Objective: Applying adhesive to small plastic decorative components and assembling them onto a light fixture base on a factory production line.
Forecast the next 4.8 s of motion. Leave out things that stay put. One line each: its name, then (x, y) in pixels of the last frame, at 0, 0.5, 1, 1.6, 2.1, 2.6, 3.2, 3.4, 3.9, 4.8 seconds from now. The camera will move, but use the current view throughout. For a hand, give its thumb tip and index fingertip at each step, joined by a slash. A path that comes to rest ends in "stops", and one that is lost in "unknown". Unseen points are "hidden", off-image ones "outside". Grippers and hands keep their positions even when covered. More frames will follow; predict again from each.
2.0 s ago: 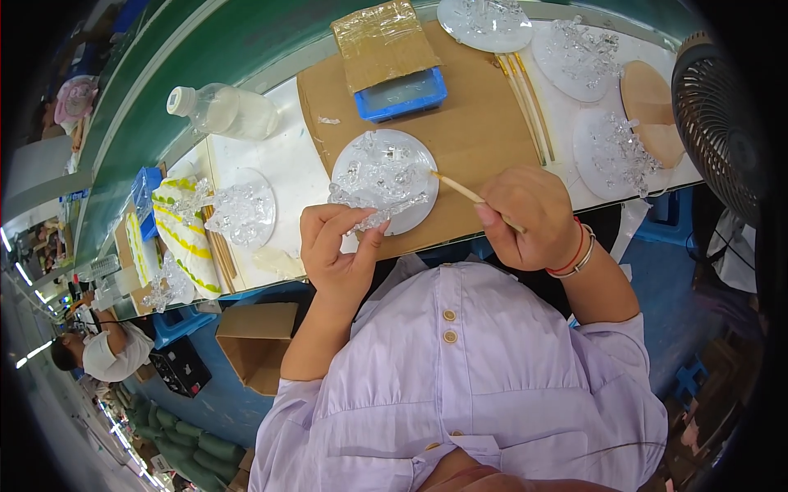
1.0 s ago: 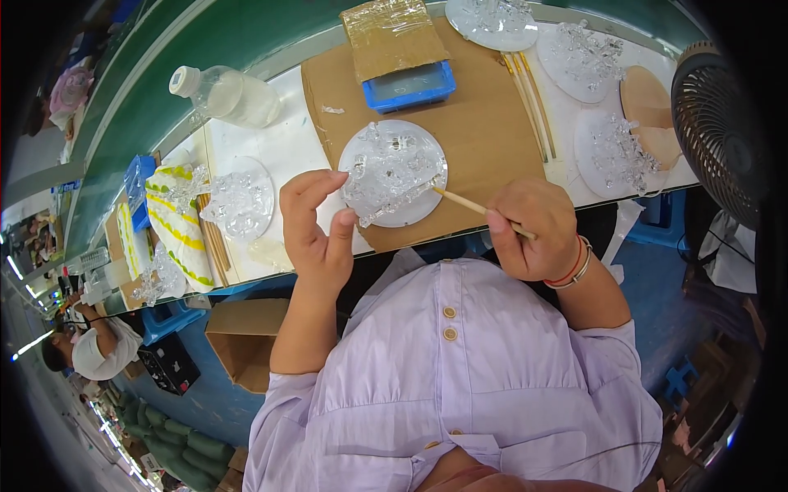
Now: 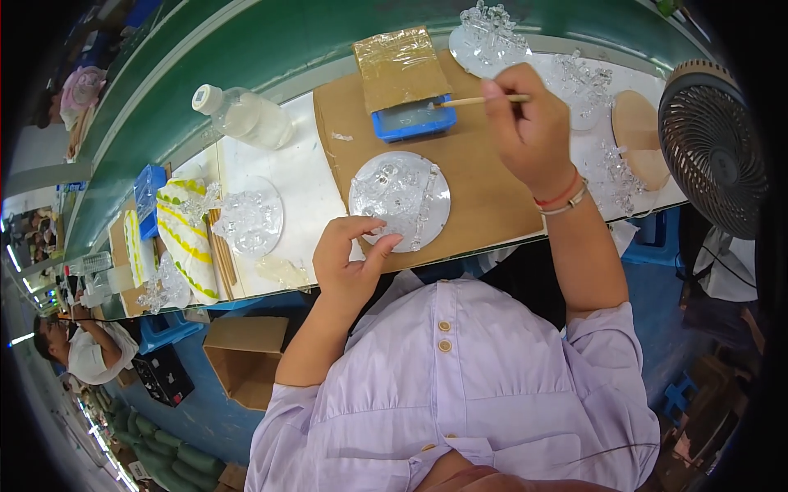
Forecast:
wooden-handled glue brush: (480, 100) (495, 109) (502, 197) (489, 202) (485, 201) (479, 222) (469, 242) (474, 232) (488, 217) (489, 226)
right hand: (485, 83)/(495, 94) (510, 93)/(514, 104) (522, 188)/(524, 191) (498, 197)/(504, 199) (495, 196)/(502, 198) (490, 218)/(496, 224) (470, 246)/(482, 250) (481, 232)/(488, 240) (496, 220)/(504, 225) (499, 222)/(504, 223)

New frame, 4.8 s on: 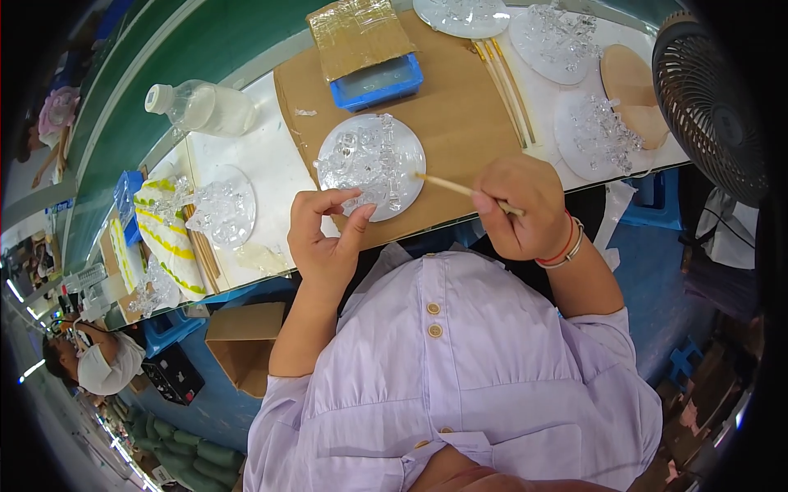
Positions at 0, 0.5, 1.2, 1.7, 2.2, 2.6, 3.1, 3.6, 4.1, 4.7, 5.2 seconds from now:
wooden-handled glue brush: (468, 192) (468, 193) (454, 212) (439, 233) (450, 226) (460, 212) (464, 166) (503, 173) (581, 134) (555, 122) (522, 124)
white round base with clear plastic ornament: (372, 166) (371, 164) (360, 174) (358, 174) (356, 174) (355, 175) (357, 174) (393, 172) outside outside outside
left hand: (372, 207)/(351, 195) (380, 204)/(358, 189) (339, 198)/(331, 183) unknown
right hand: (479, 187)/(484, 187) (478, 201)/(484, 206) (463, 214)/(470, 219) (450, 230)/(455, 237) (463, 221)/(469, 227) (470, 207)/(475, 213) (479, 163)/(482, 165) (517, 174)/(525, 179) (614, 219)/(628, 188) (602, 190)/(606, 168) (579, 181)/(582, 157)

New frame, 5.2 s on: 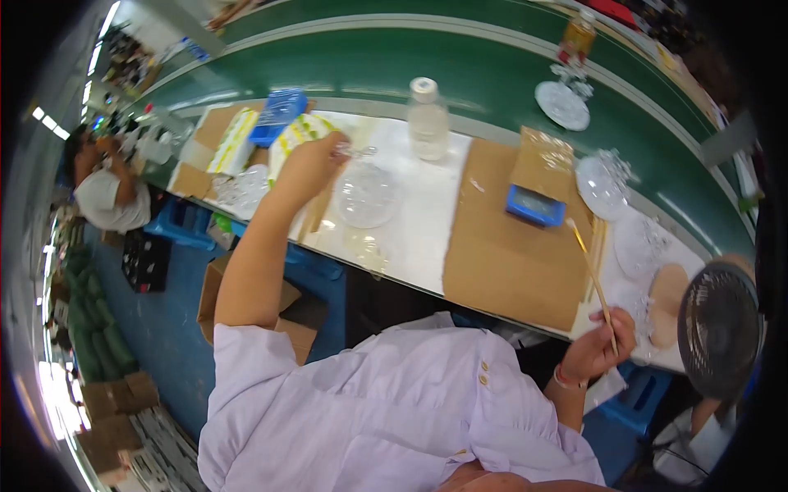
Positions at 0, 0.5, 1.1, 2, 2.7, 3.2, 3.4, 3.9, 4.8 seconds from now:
wooden-handled glue brush: (596, 283) (576, 227) (584, 226) (529, 309) (506, 286) (508, 265) (512, 264) (493, 244) (484, 269)
white round base with clear plastic ornament: (364, 191) (478, 233) (479, 234) (481, 235) (480, 234) stops
left hand: (346, 157)/(344, 141) (465, 211)/(462, 195) (462, 227)/(459, 210) (451, 223)/(452, 208) (453, 224)/(453, 211) (460, 225)/(463, 209) stops
right hand: (608, 330)/(616, 318) (591, 235)/(592, 233) (603, 231)/(602, 231) (543, 331)/(551, 329) (514, 315)/(520, 313) (515, 270)/(516, 264) (526, 266)/(528, 262) (501, 250)/(504, 242) (487, 285)/(492, 284)

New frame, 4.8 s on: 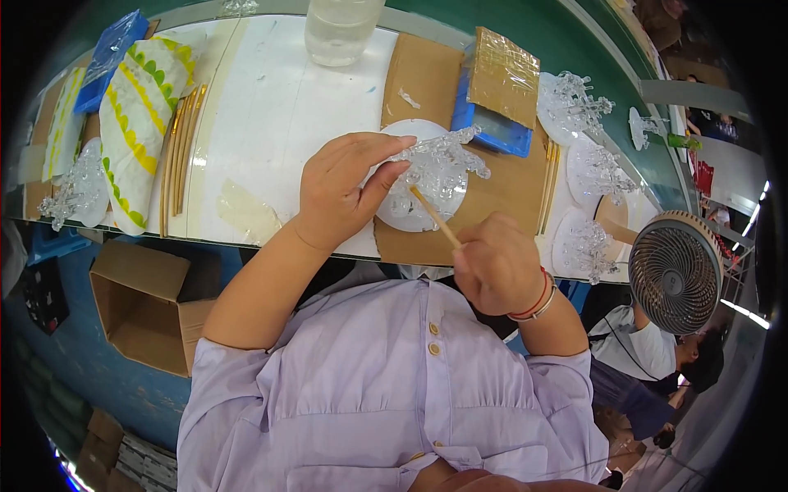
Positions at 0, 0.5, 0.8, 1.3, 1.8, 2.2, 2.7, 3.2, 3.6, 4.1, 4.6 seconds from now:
wooden-handled glue brush: (446, 230) (490, 211) (488, 204) (494, 202) (500, 204) (490, 202) (519, 199) (560, 165) (544, 147) (568, 170) (528, 247)
right hand: (451, 250)/(465, 254) (501, 212)/(510, 218) (507, 216)/(517, 215) (514, 209)/(521, 211) (521, 217)/(526, 211) (499, 212)/(507, 210) (522, 194)/(535, 203) (588, 177)/(588, 179) (563, 148)/(562, 152) (611, 188)/(601, 187) (573, 272)/(572, 265)

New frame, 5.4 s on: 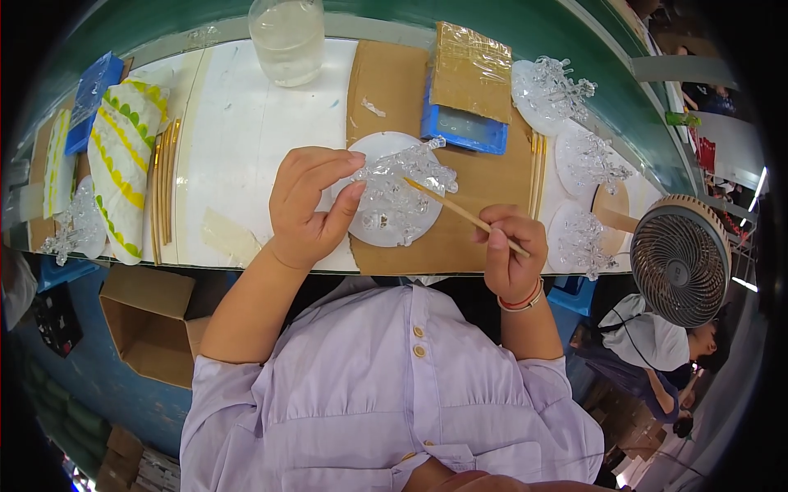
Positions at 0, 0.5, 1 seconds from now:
wooden-handled glue brush: (467, 215) (425, 212) (415, 180)
right hand: (492, 230)/(496, 226) (433, 232)/(435, 230) (423, 182)/(429, 178)

